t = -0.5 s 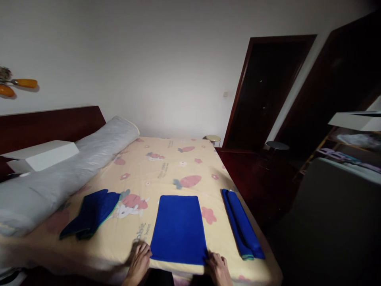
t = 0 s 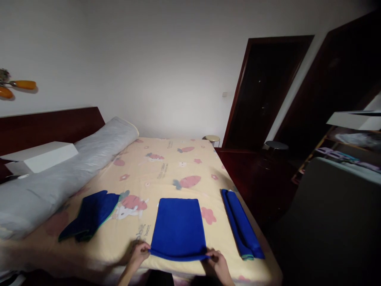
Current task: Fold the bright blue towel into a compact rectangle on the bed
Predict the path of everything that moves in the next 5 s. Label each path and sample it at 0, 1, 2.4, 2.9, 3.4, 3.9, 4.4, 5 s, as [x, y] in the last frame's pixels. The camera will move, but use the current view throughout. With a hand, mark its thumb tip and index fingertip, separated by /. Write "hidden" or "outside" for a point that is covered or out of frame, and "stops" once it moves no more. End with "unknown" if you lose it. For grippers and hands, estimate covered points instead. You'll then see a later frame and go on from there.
left hand: [151, 253]/[151, 252] [148, 254]/[151, 247] [156, 261]/[163, 249] [176, 277]/[181, 257] [160, 269]/[167, 254] [153, 265]/[162, 249] [164, 268]/[171, 253] [151, 260]/[163, 251]
right hand: [207, 258]/[206, 258] [210, 257]/[205, 249] [198, 273]/[198, 257] [199, 272]/[198, 255] [200, 272]/[196, 256] [207, 270]/[201, 256] [196, 270]/[189, 255] [204, 261]/[198, 257]

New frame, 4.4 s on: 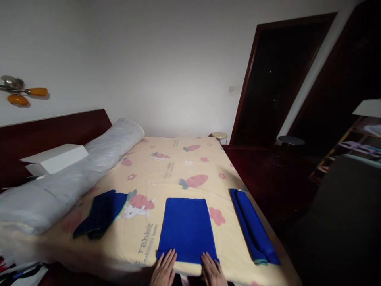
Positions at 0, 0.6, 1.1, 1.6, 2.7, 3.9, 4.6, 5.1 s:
left hand: [172, 269]/[179, 254] [159, 259]/[170, 251] [160, 245]/[163, 243] [181, 249]/[187, 243] [182, 250]/[187, 239] [179, 243]/[182, 231] [178, 259]/[185, 249] [158, 248]/[168, 243]
right hand: [205, 272]/[198, 257] [213, 263]/[206, 259] [213, 252]/[209, 243] [193, 252]/[189, 247] [192, 253]/[188, 242] [195, 243]/[194, 232] unknown

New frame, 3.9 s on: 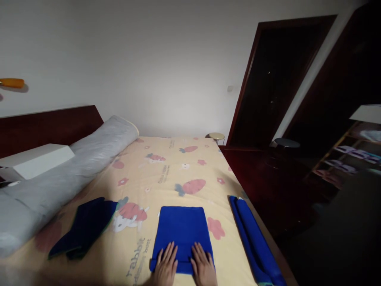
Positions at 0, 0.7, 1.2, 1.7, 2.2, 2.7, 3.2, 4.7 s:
bright blue towel: [182, 238] [183, 240] [183, 239] [183, 247] [183, 241] stops
left hand: [174, 261]/[178, 247] [173, 281]/[180, 268] [150, 267]/[161, 261] [146, 281]/[158, 274] [169, 269]/[175, 257] [160, 262]/[167, 250] [162, 259]/[167, 246] [169, 272]/[179, 261]

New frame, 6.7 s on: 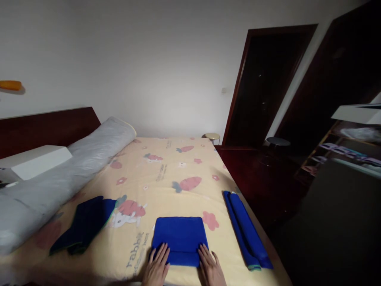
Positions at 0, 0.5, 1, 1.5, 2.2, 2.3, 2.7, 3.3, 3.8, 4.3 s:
left hand: [168, 263]/[172, 248] [160, 253]/[163, 240] [152, 249]/[159, 242] [169, 240]/[174, 238] [169, 273]/[182, 256] [166, 272]/[178, 256] [154, 264]/[165, 250] [164, 263]/[170, 249] [155, 256]/[161, 245] [163, 249]/[164, 241]
right hand: [198, 263]/[194, 250] [198, 253]/[197, 242] [204, 249]/[201, 240] [188, 246]/[185, 239] [195, 274]/[186, 258] [199, 275]/[189, 257] [206, 264]/[196, 254] [195, 263]/[188, 251] [193, 251]/[192, 242] [198, 245]/[197, 237]

